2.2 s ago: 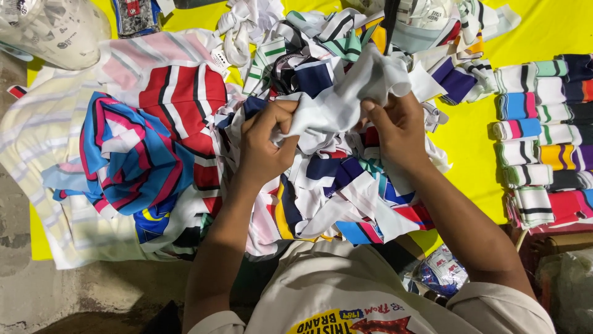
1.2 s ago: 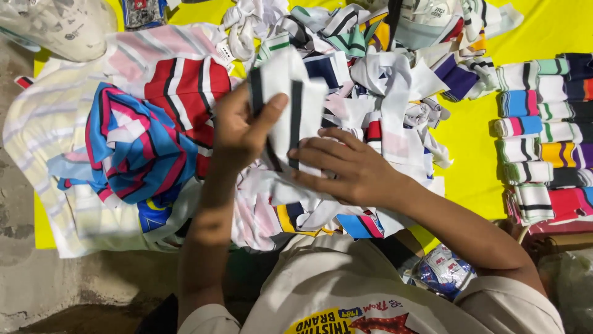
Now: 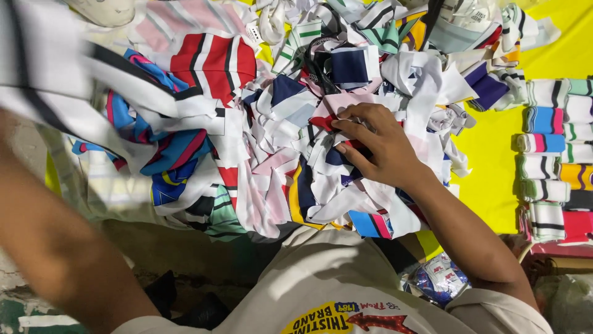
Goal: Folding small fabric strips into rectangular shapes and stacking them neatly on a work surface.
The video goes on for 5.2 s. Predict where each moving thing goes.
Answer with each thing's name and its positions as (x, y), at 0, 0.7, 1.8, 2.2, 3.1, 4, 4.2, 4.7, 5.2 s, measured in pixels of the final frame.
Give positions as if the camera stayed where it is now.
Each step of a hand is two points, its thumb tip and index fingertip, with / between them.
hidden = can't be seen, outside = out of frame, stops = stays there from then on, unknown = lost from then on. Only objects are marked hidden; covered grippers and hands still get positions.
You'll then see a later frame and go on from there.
white fabric with black stripes: hidden (192, 103) (175, 117) stops
red strip with black and white edge: (341, 111) (345, 106) (404, 110) (406, 106) (410, 114) (353, 99) (345, 99) (386, 120) (443, 100)
right hand: (341, 146)/(332, 126) (359, 128)/(348, 122) (457, 89)/(434, 94) (464, 89)/(441, 93) (487, 96)/(475, 94) (432, 101)/(421, 111) (402, 119)/(396, 115) (436, 92)/(418, 90) (491, 106)/(451, 68)

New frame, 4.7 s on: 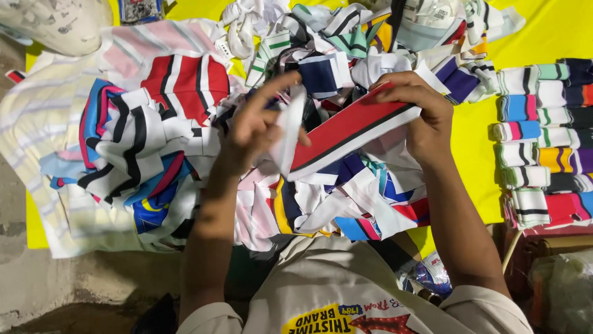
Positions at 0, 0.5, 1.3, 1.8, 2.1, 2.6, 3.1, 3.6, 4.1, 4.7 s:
red strip with black and white edge: (350, 130) (398, 107) (387, 91) (355, 101) (328, 99) (368, 70) (375, 32) (309, 74) (334, 91) (332, 102)
left hand: (275, 136)/(285, 78) (331, 121)/(325, 94) (386, 112)/(377, 112) (362, 118)/(368, 88) (352, 135)/(366, 108) (379, 87)/(338, 106) (364, 69)/(347, 76) (279, 44)/(274, 74) (271, 80)/(269, 107) (278, 95)/(274, 72)
right hand: (399, 96)/(382, 95) (444, 110)/(407, 73) (376, 96)/(374, 86) (367, 91)/(363, 93) (351, 98)/(348, 93) (350, 108)/(340, 115) (352, 108)/(334, 107) (362, 118)/(377, 125) (399, 115)/(400, 115) (391, 122)/(384, 113)

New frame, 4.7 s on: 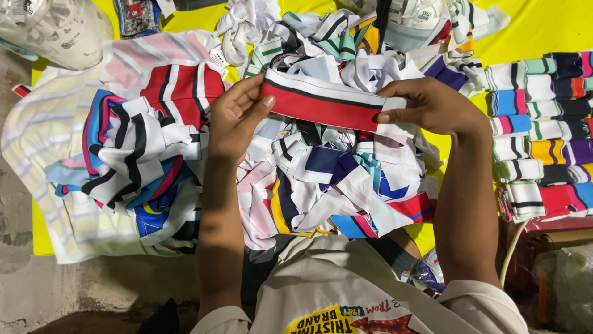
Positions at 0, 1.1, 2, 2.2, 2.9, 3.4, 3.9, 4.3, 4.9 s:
red strip with black and white edge: (324, 102) (324, 108) (323, 111) (324, 113) (321, 110) (312, 110) (313, 102) stops
left hand: (271, 97)/(267, 75) (271, 101)/(263, 99) (277, 107)/(273, 102) (272, 105)/(261, 103) (267, 99)/(270, 101) (265, 99)/(246, 98) (250, 91)/(250, 88) (253, 90)/(243, 84) (247, 85)/(242, 82)
right hand: (382, 120)/(375, 112) (376, 116)/(370, 109) (378, 117)/(375, 116) (378, 114)/(377, 115) (382, 114)/(375, 110) (378, 114)/(373, 102) (382, 95)/(377, 91) (388, 96)/(383, 103) (383, 109)/(386, 113)

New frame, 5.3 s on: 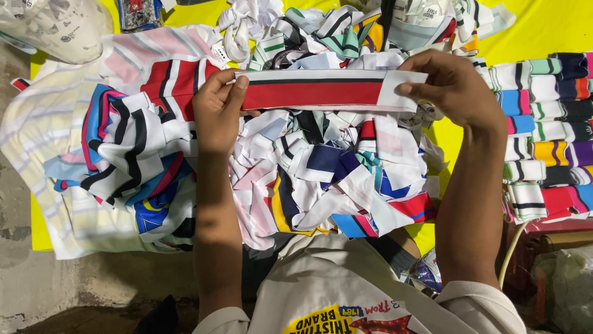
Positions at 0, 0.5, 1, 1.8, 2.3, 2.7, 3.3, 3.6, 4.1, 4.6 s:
red strip with black and white edge: (320, 92) (325, 90) (336, 99) (337, 104) (327, 102) (328, 104) (332, 92) (337, 88) (354, 107) (319, 97)
left hand: (243, 79)/(244, 76) (235, 76)/(231, 61) (307, 82)/(316, 68) (336, 99)/(338, 83) (318, 86)/(329, 75) (297, 81)/(310, 67) (296, 81)/(305, 67) (308, 88)/(302, 80) (346, 136)/(341, 99) (326, 90)/(325, 84)
right hand: (403, 89)/(401, 78) (423, 84)/(421, 67) (363, 95)/(367, 73) (358, 86)/(354, 69) (334, 120)/(330, 96) (343, 110)/(343, 100) (368, 82)/(361, 65) (373, 77)/(366, 57) (360, 99)/(353, 75) (339, 94)/(335, 99)

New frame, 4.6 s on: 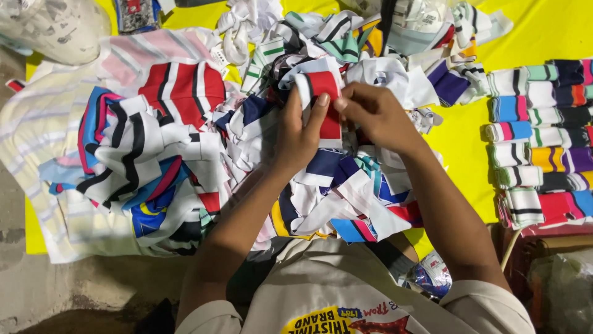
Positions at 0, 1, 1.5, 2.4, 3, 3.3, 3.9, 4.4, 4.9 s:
red strip with black and white edge: (321, 102) (341, 106) (341, 117) (337, 98) (335, 84) (337, 86) (334, 97) (330, 103) (360, 122)
left hand: (328, 96)/(326, 88) (322, 112)/(329, 114) (316, 108)/(334, 107) (330, 100)/(333, 82) (330, 97)/(333, 75) (325, 96)/(333, 76) (326, 98)/(333, 87) (329, 104)/(329, 96) (341, 132)/(336, 117)
right hand: (340, 99)/(336, 103) (354, 99)/(345, 108) (362, 102)/(342, 100) (354, 90)/(345, 73) (337, 99)/(336, 76) (337, 100)/(337, 88) (337, 98)/(342, 89) (338, 100)/(327, 83) (371, 127)/(370, 100)

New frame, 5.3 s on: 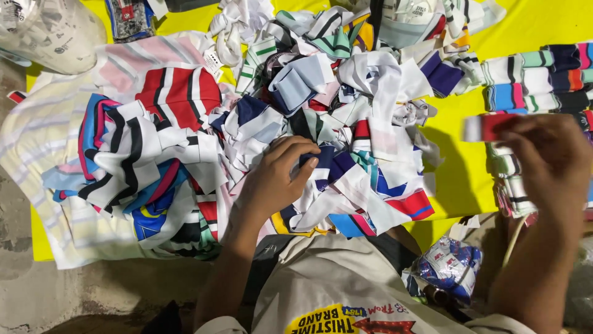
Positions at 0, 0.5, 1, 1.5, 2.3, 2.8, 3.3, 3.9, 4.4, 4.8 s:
red strip with black and white edge: (491, 127) (506, 144) (508, 143) stops
white strip with red and black bands: (361, 133) (361, 133) (361, 133) (361, 133) (342, 137) (327, 117) (322, 115) (323, 108) (333, 120) (333, 121)
left hand: (313, 159)/(317, 151) (314, 157)/(319, 152) (314, 156)/(319, 153) (307, 154)/(320, 150) (341, 151)/(337, 126) (318, 109)/(315, 129) (285, 95)/(288, 97) (278, 100)/(268, 77) (326, 138)/(314, 89) (285, 113)/(307, 93)
right hand: (506, 133)/(515, 127) (526, 144)/(522, 139) (533, 144)/(523, 135) (475, 116)/(472, 109) (349, 135)/(340, 126) (343, 106)/(336, 92) (352, 104)/(343, 101) (362, 96)/(356, 96) (367, 115)/(357, 114) (373, 119)/(361, 118)

